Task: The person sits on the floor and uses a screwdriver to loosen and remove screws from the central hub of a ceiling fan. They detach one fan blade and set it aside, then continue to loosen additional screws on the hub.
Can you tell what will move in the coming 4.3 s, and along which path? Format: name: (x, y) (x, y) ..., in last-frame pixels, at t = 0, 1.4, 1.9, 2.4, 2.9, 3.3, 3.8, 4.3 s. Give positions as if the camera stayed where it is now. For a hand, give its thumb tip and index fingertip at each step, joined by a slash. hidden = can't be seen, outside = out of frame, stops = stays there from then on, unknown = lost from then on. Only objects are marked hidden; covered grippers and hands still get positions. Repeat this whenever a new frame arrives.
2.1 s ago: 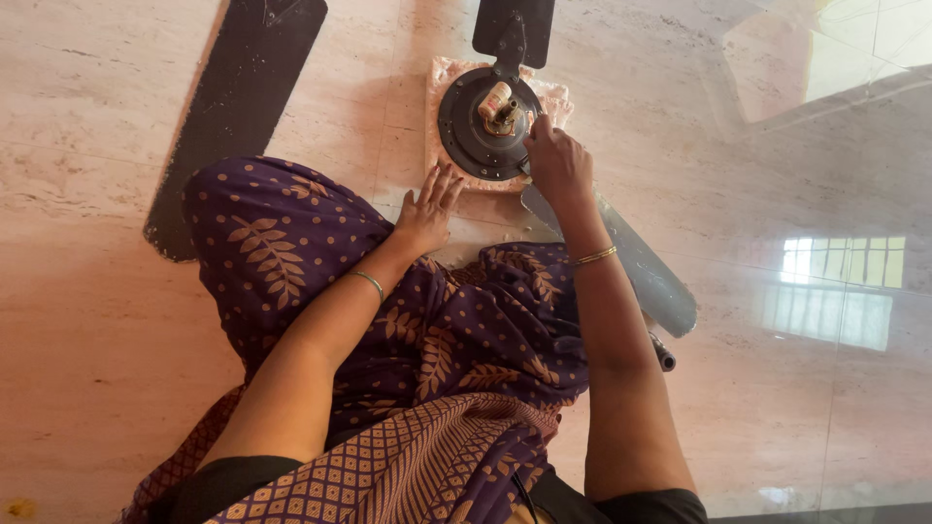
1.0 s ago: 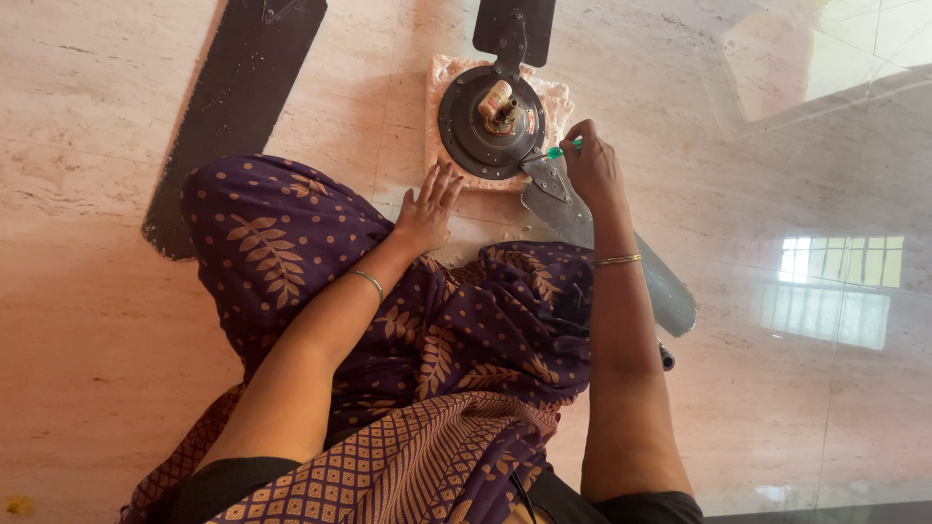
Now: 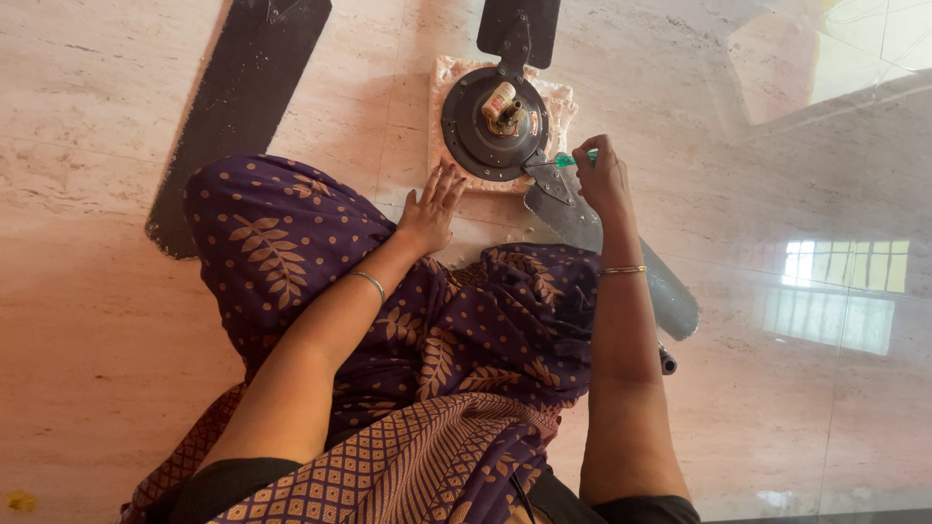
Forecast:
green-handled screwdriver: (564, 160) (542, 157) (540, 156) (534, 169) (590, 219) (584, 222) stops
left hand: (442, 224)/(461, 176) (442, 223)/(461, 176) (442, 224)/(462, 177) (447, 221)/(463, 176) (474, 201)/(475, 167) (540, 163)/(538, 164) (543, 161)/(534, 160) (549, 165)/(546, 160)
right hand: (575, 149)/(583, 151) (548, 140)/(560, 128) (550, 152)/(542, 133) (548, 166)/(548, 168) (581, 214)/(586, 205) (574, 217)/(581, 209) (571, 218)/(575, 208) (568, 220)/(570, 211)

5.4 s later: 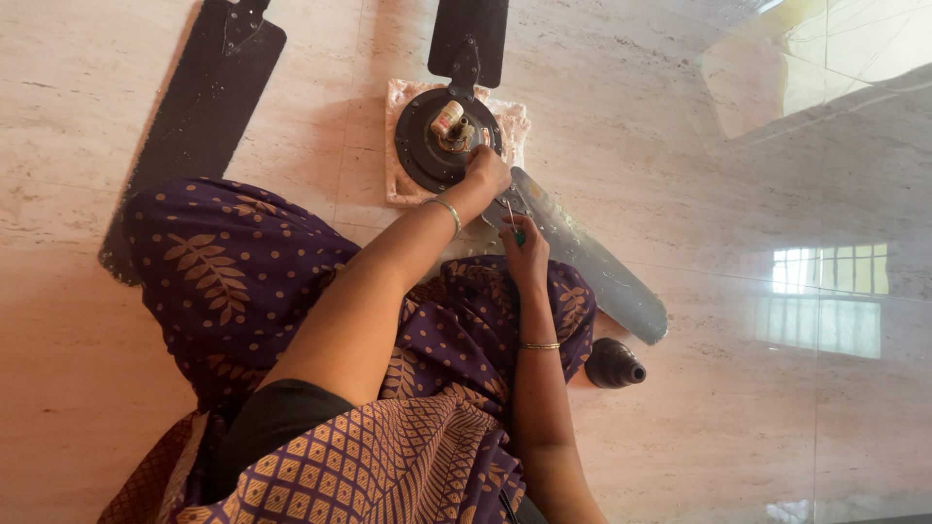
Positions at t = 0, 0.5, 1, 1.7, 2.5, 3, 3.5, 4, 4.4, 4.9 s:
green-handled screwdriver: (515, 229) (517, 228) (517, 227) (517, 228) (523, 238) (552, 152) (500, 160) (498, 155) (498, 153) (520, 153)
left hand: (491, 180)/(481, 178) (496, 171)/(493, 162) (491, 176)/(482, 167) (483, 185)/(476, 175) (390, 243)/(384, 225) stops
right hand: (506, 228)/(509, 219) (506, 228)/(510, 220) (507, 229)/(509, 220) (507, 228)/(509, 219) (514, 220)/(519, 210) (530, 150)/(532, 146) (489, 160)/(494, 164) (492, 159)/(496, 157) (493, 163)/(493, 156) (514, 163)/(516, 146)

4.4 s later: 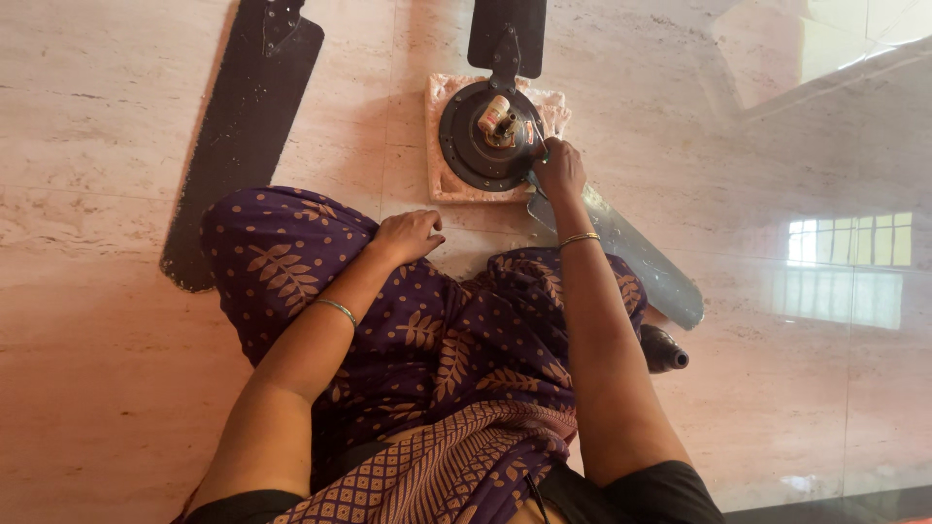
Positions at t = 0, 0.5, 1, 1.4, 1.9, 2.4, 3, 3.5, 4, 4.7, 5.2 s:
green-handled screwdriver: (545, 150) (568, 149) (556, 155) (553, 154) (553, 154) (554, 153) (554, 147) (564, 143) (560, 146) (552, 199) (504, 238)
right hand: (540, 160)/(540, 153) (563, 159)/(564, 142) (553, 160)/(560, 150) (554, 153)/(561, 150) (552, 157)/(554, 152) (555, 154)/(559, 126) (548, 142)/(562, 125) (559, 136)/(575, 121) (556, 133)/(578, 128) (565, 141)/(572, 122) (516, 231)/(525, 220)

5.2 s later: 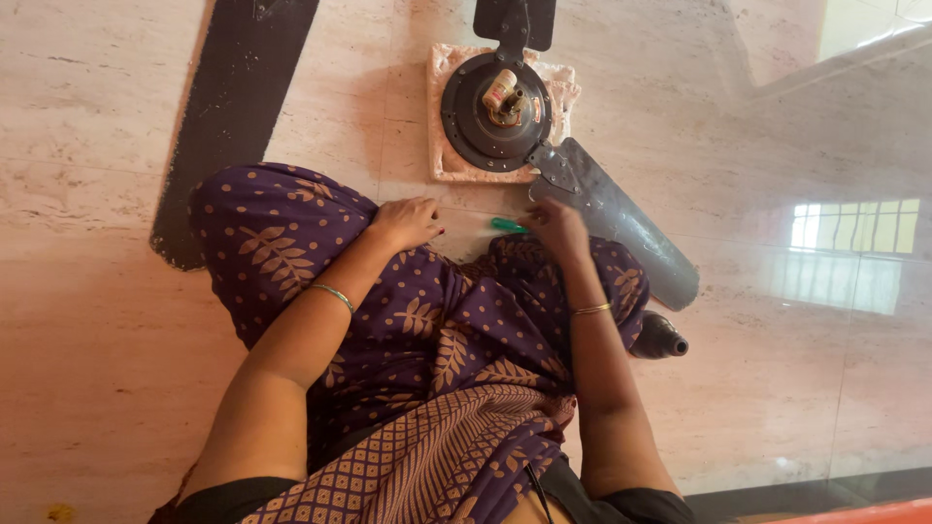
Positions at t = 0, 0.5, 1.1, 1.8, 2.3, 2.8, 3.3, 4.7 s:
green-handled screwdriver: (508, 226) (527, 194) (553, 141) (616, 140) (606, 122) (615, 192) (622, 204) (591, 288)
dark fan blade with gold ornament: (617, 224) (617, 224) (617, 224) (617, 224) (617, 224) (641, 230) (646, 248) (537, 240)
left hand: (440, 229)/(431, 216) (438, 229)/(430, 215) (439, 229)/(430, 214) (441, 230)/(433, 216) (441, 231)/(432, 217) (438, 227)/(429, 214) (437, 224)/(429, 211) (432, 242)/(456, 241)
right hand: (521, 220)/(531, 209) (524, 194)/(529, 186) (548, 143)/(549, 141) (604, 136)/(602, 133) (589, 120)/(593, 115) (592, 197)/(612, 171) (604, 195)/(620, 193) (554, 256)/(544, 260)

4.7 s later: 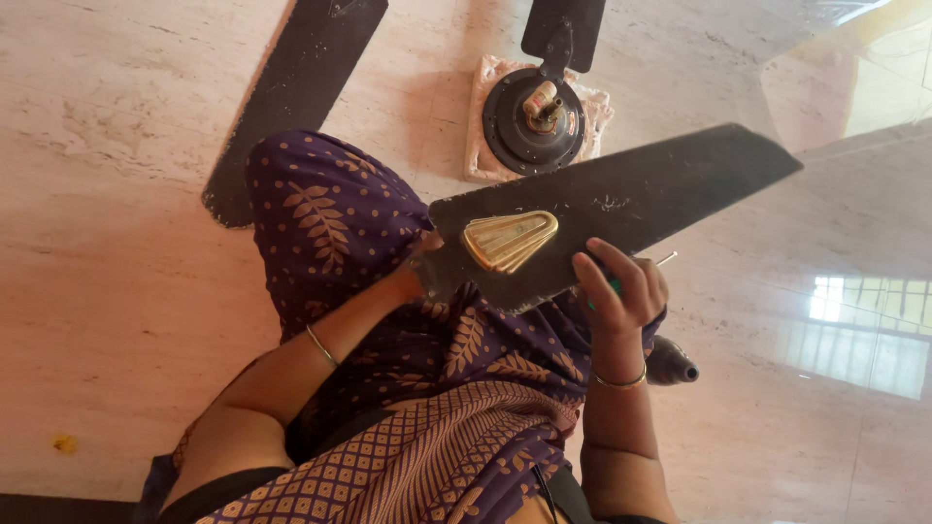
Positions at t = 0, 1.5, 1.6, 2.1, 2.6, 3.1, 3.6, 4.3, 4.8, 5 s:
green-handled screwdriver: (620, 285) (579, 260) (581, 249) (537, 237) (535, 222) (535, 221) (530, 224) hidden hidden hidden
dark fan blade with gold ornament: (604, 208) (236, 9) (223, 34) (293, 62) (306, 74) (306, 76) (299, 83) stops
round ceiling fan motor hub with blade: (534, 122) (534, 122) (534, 122) (534, 122) (534, 122) (534, 122) (534, 122) (534, 122) (530, 133) (512, 146)
square white foam block: (537, 127) (537, 127) (537, 127) (537, 127) (537, 127) (537, 127) (537, 127) (540, 123) (534, 138) (517, 150)
left hand: (462, 232)/(483, 236) (278, 42)/outside (281, 54)/outside (338, 92)/outside (346, 97)/(279, 5) (345, 107)/(278, 28) (458, 131)/(459, 99) (482, 186)/(484, 162) (474, 188)/(474, 164) (452, 187)/(452, 165)
right hand: (587, 251)/(579, 254) (559, 215)/(567, 209) (562, 210)/(568, 204) (528, 217)/(530, 214) (524, 208)/(527, 203) (524, 209)/(526, 204) (522, 218)/(523, 208) (568, 203)/(578, 165) (554, 216)/(561, 171) (527, 223)/(533, 191)

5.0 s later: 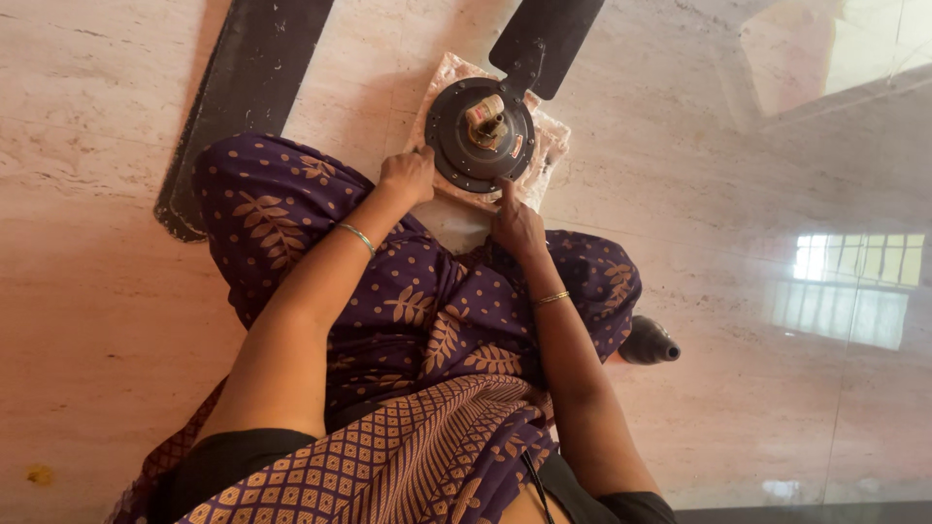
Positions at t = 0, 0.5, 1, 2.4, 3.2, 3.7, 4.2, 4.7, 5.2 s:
green-handled screwdriver: hidden (562, 167) (538, 100) (510, 88) (520, 93) (538, 93) (540, 89) (545, 84) (533, 86)
right hand: (500, 213)/(503, 180) (551, 148)/(560, 153) (535, 91)/(540, 86) (519, 91)/(515, 93) (525, 102)/(521, 81) (535, 92)/(547, 67) (537, 84)/(551, 62) (544, 77)/(563, 54) (531, 72)/(547, 48)

